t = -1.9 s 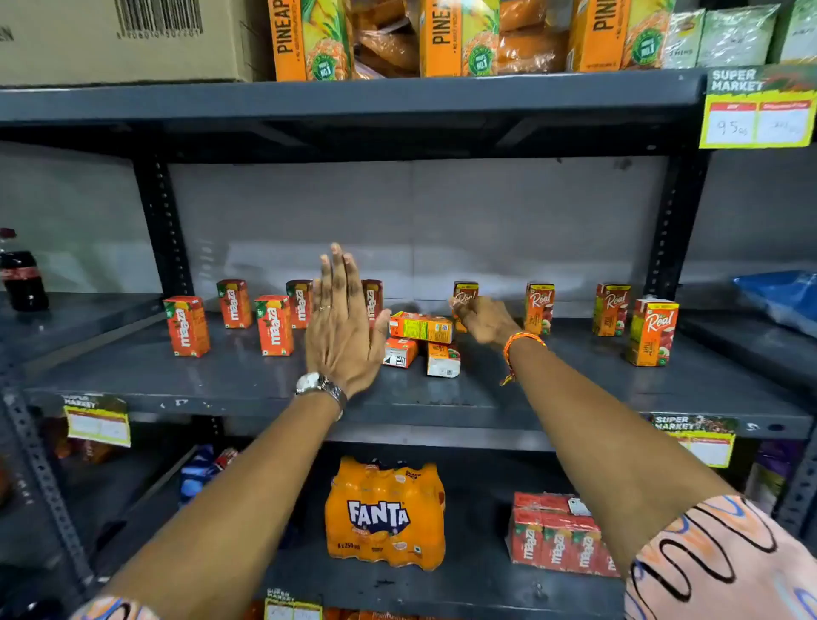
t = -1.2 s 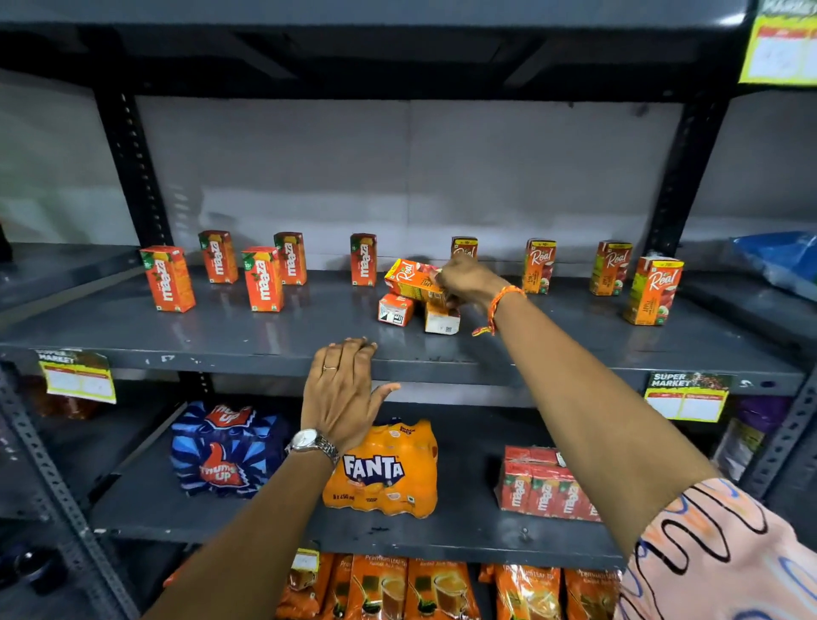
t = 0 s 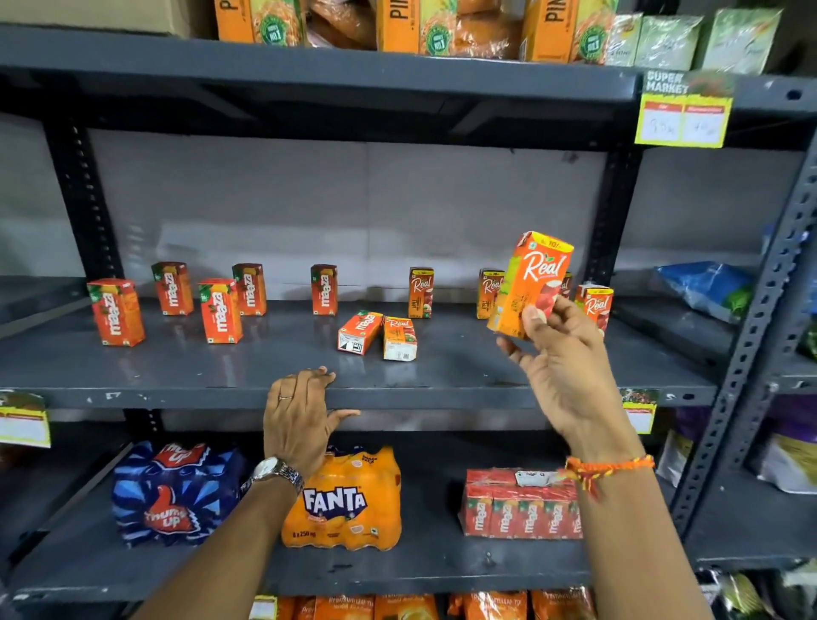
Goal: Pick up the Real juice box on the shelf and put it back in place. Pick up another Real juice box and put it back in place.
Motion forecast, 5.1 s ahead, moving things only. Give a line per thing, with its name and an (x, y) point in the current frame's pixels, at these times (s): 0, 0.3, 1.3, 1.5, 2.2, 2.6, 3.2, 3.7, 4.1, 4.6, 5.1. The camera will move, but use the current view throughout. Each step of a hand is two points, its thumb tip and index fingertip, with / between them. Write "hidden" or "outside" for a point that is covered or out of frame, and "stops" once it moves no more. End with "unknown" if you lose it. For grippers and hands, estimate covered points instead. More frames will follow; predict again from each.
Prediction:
orange Real juice box: (531, 285) (531, 286) (508, 302) (508, 313) stops
orange Real juice box: (400, 337) (400, 337) (400, 337) (400, 337) (398, 336) (437, 299) (486, 299) (445, 297) (432, 311) stops
left hand: (355, 404)/(322, 381) (354, 400)/(322, 382) (355, 401)/(322, 379) (355, 401)/(323, 378) (355, 402)/(321, 377) (359, 403)/(325, 378) (356, 404)/(324, 378) (355, 405)/(325, 380) (354, 404)/(324, 379) (340, 406)/(317, 371) (246, 407)/(219, 362)
right hand: (524, 310)/(527, 294) (517, 309)/(524, 299) (487, 313)/(493, 309) (416, 312)/(431, 335) (405, 327)/(410, 332) (441, 301)/(441, 292) (490, 310)/(502, 277) (438, 310)/(455, 295) (429, 326)/(447, 312) (426, 325)/(442, 309) (341, 323)/(368, 330)

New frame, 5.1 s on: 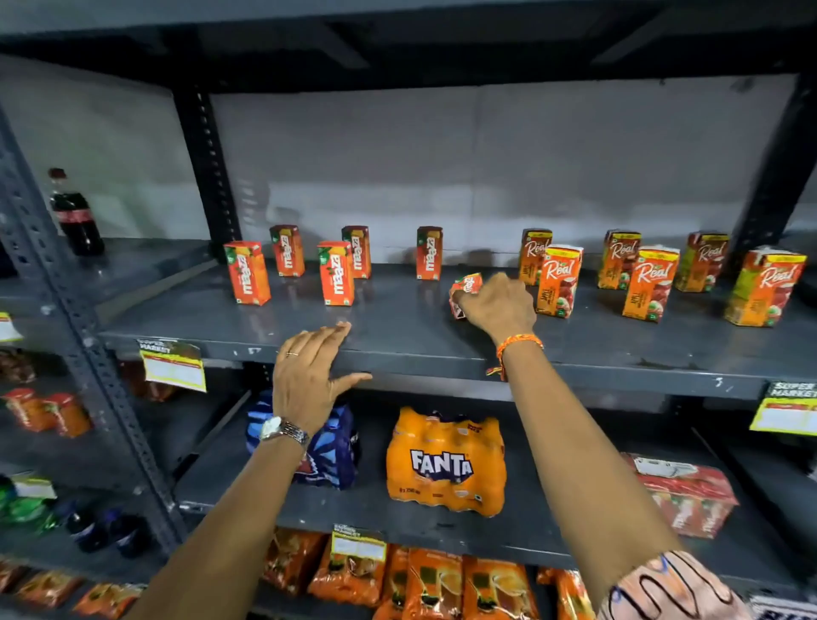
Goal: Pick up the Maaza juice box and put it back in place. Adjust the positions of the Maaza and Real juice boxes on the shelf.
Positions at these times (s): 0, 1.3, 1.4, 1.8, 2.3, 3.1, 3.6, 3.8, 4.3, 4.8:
red Maaza juice box: (465, 294) (414, 228) (416, 227) (450, 240) (421, 276) stops
left hand: (369, 369)/(342, 324) (358, 369)/(347, 335) (357, 368)/(347, 334) (361, 374)/(348, 337) (363, 370)/(349, 334) (334, 298)/(331, 282) (333, 298)/(329, 286) (333, 298)/(330, 286) (390, 298)/(375, 302) (557, 313)/(550, 288)
right hand: (460, 289)/(484, 297) (395, 287)/(428, 252) (400, 288)/(432, 255) (418, 280)/(437, 264) (412, 301)/(428, 286) (417, 308)/(432, 282) (421, 307)/(434, 283) (422, 307)/(434, 280) (572, 285)/(602, 251) (633, 308)/(654, 284)

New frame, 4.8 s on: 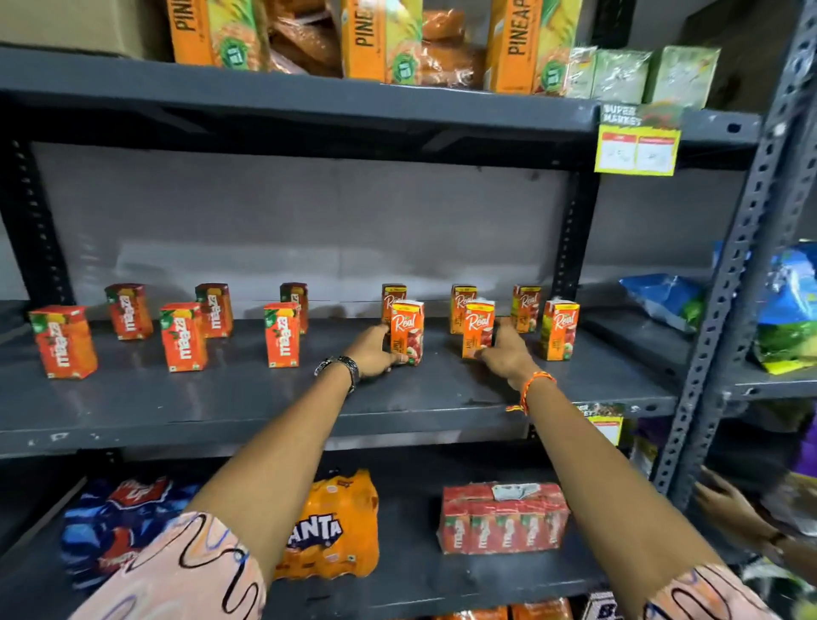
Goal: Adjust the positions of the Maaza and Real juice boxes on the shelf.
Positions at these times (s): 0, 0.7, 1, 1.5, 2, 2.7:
left hand: (407, 361)/(402, 339) (400, 359)/(391, 341) (397, 357)/(389, 337) (404, 370)/(372, 331) (416, 416)/(385, 380) (414, 412)/(382, 376)
right hand: (468, 353)/(484, 331) (482, 350)/(486, 334) (483, 351)/(486, 333) (492, 352)/(499, 327) (535, 345)/(572, 330) (533, 343)/(564, 329)

